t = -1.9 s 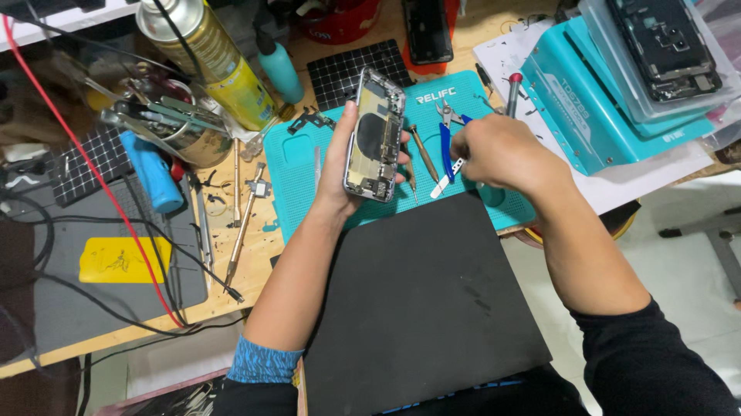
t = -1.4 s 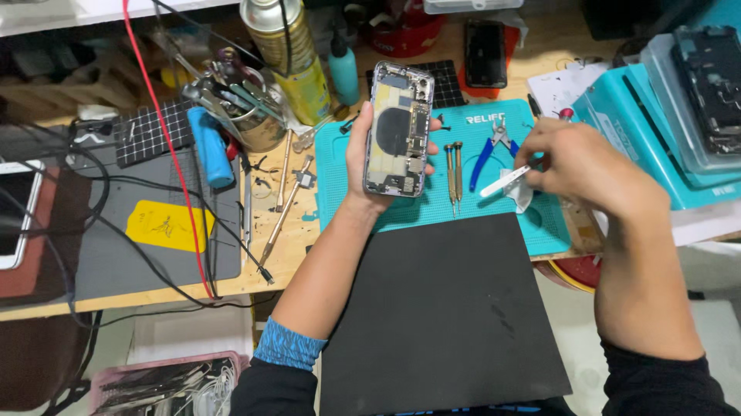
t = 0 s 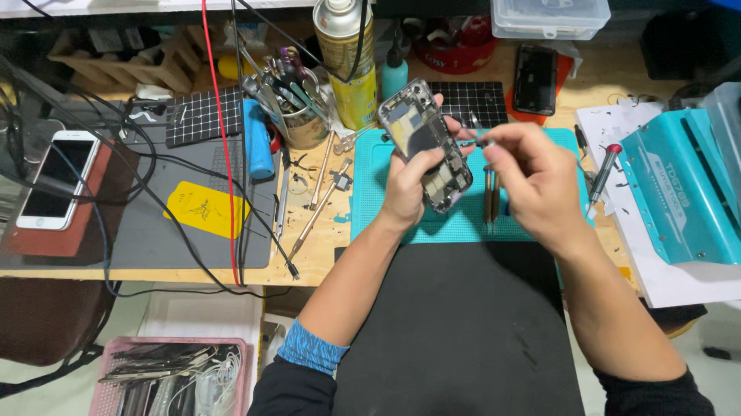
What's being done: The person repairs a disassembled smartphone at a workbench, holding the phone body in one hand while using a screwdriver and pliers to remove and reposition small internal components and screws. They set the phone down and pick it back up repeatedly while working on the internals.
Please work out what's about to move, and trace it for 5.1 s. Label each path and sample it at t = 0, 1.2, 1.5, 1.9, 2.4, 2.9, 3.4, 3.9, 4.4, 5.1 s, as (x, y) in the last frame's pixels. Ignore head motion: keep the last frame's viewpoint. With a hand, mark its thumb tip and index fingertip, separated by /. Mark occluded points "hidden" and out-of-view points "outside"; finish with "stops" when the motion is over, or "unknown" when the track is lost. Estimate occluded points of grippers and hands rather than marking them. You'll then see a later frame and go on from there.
opened smartphone body: (426, 146) (430, 170) (430, 168) (427, 168) (433, 168) (434, 168) (434, 165) (421, 155) (410, 147) (413, 153)
curved metal tweezers: (480, 142) (448, 167) (446, 166) (446, 166) (470, 162) (470, 160) (463, 162) (495, 150) (466, 173) (469, 174)
left hand: (439, 152)/(437, 97) (464, 184)/(442, 120) (460, 184)/(440, 122) (456, 178)/(437, 119) (441, 185)/(451, 100) (442, 189)/(450, 103) (455, 185)/(444, 106) (402, 130)/(436, 94) (379, 129)/(408, 89) (382, 142)/(417, 96)
right hand: (491, 152)/(488, 143) (458, 177)/(453, 167) (455, 177)/(451, 168) (456, 173)/(453, 163) (468, 165)/(464, 164) (466, 165)/(461, 165) (459, 169)/(467, 167) (495, 160)/(497, 159) (468, 179)/(469, 173) (471, 181)/(473, 179)

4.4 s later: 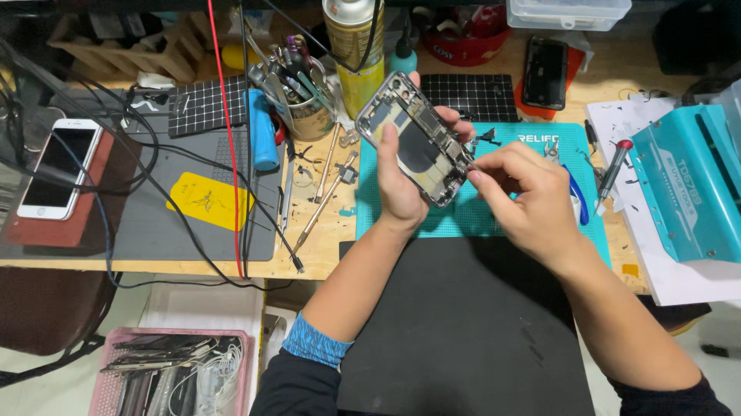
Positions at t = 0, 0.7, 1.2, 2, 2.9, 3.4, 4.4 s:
curved metal tweezers: (472, 168) (476, 169) (457, 175) (451, 180) (463, 166) stops
left hand: (385, 122)/(414, 81) (389, 134)/(424, 88) (401, 144)/(402, 89) (412, 150)/(406, 93) (431, 134)/(417, 88) (434, 137)/(420, 92) (433, 140)/(417, 94)
right hand: (474, 174)/(475, 168) (478, 175)/(479, 174) (455, 183)/(463, 177) (454, 185)/(460, 183) (464, 176)/(471, 173) (466, 173)/(470, 170) (459, 175)/(465, 155)

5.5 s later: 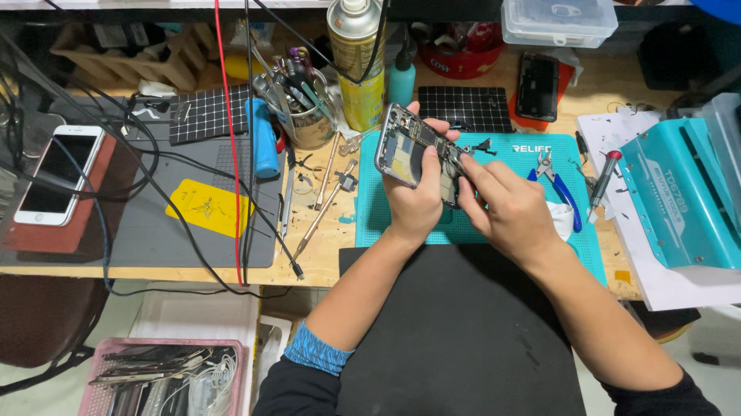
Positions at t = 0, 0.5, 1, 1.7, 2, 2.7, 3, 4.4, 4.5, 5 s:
opened smartphone body: (423, 154) (423, 154) (424, 152) (382, 132) (397, 133) (413, 145) (421, 150) stops
curved metal tweezers: (463, 173) (471, 171) (476, 169) (476, 185) (473, 203) (483, 178) (484, 185) (479, 166) (478, 167) (476, 172)
left hand: (432, 151)/(415, 106) (431, 150)/(412, 105) (433, 148)/(415, 103) (388, 123)/(353, 88) (401, 123)/(384, 89) (422, 135)/(419, 97) (431, 142)/(425, 104) stops
right hand: (461, 184)/(459, 157) (467, 179)/(471, 165) (475, 175)/(474, 166) (478, 197)/(487, 194) (473, 212)/(468, 201) (474, 180)/(475, 163) (472, 182)/(477, 171) (475, 171)/(476, 161) (473, 173)/(475, 163) (471, 174)/(472, 165)

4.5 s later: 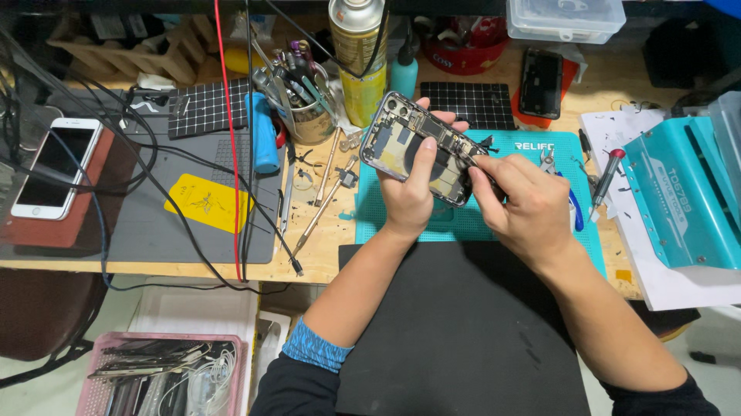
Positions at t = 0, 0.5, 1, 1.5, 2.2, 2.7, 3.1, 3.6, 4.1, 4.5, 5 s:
curved metal tweezers: (479, 164) (478, 169) (478, 173) (478, 170) (460, 170) (479, 156) (469, 163) (471, 162) (462, 163) stops
left hand: (431, 139)/(424, 100) (431, 144)/(425, 105) (437, 152)/(433, 113) (435, 149)/(431, 111) (428, 147)/(417, 109) (427, 140)/(415, 103) (434, 149)/(425, 111) (432, 145)/(425, 107) (430, 144)/(421, 106) stops
right hand: (474, 171)/(477, 160) (473, 172)/(473, 162) (471, 173)/(474, 163) (472, 173)/(475, 162) (457, 172)/(466, 171) (475, 159)/(480, 160) (466, 166)/(471, 172) (469, 167)/(471, 173) (460, 168)/(474, 175) (455, 168)/(468, 174) (455, 167)/(468, 172)

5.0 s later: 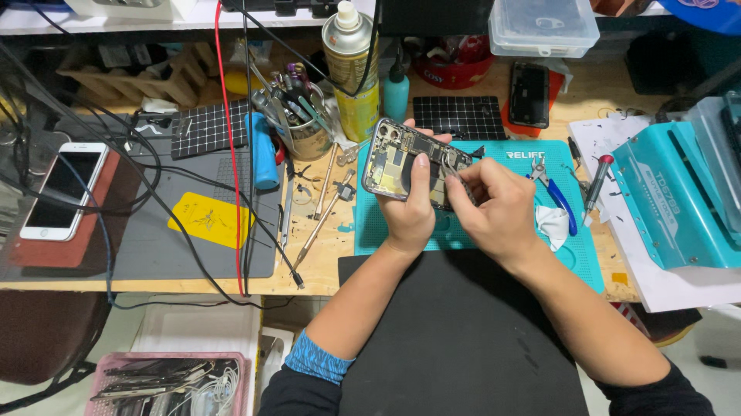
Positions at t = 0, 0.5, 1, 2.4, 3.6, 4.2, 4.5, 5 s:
opened smartphone body: (418, 163) (411, 158) (437, 163) stops
curved metal tweezers: (453, 172) (467, 164) (489, 179) (482, 189) (478, 181) stops
left hand: (422, 157)/(410, 122) (415, 148)/(405, 115) (444, 151)/(460, 123) (441, 153)/(456, 136) (437, 148)/(450, 131) (438, 148)/(451, 129) stops
right hand: (450, 177)/(463, 182) (469, 171)/(465, 163) (495, 187)/(494, 174) (483, 193)/(484, 183) stops

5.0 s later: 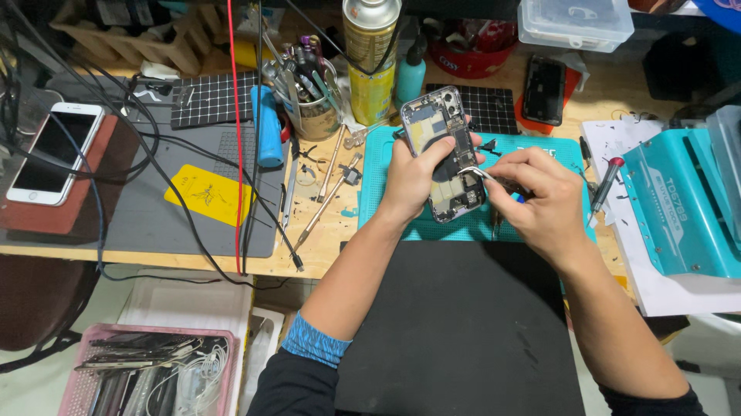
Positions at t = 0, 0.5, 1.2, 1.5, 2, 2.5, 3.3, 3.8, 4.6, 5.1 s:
opened smartphone body: (443, 154) (445, 153) (432, 145) (421, 146) (427, 145) (426, 143) (435, 137) (430, 137) (442, 153) (443, 154)
curved metal tweezers: (482, 174) (508, 170) (488, 143) (477, 169) (467, 165) (464, 162) (459, 151) (460, 152) (490, 150) (487, 158)
left hand: (451, 137)/(466, 119) (453, 140)/(467, 119) (436, 144)/(436, 96) (403, 124)/(411, 92) (413, 130)/(414, 93) (437, 147)/(415, 93) (445, 145)/(437, 104) (434, 135)/(456, 125) (450, 137)/(460, 130) (452, 142)/(468, 133)
right hand: (488, 183)/(491, 172) (495, 175)/(504, 164) (495, 152)/(492, 139) (471, 175)/(475, 157) (465, 172)/(468, 164) (465, 167)/(472, 166) (456, 163)/(468, 159) (458, 155)/(466, 164) (480, 149)/(490, 144) (478, 155)/(487, 146)

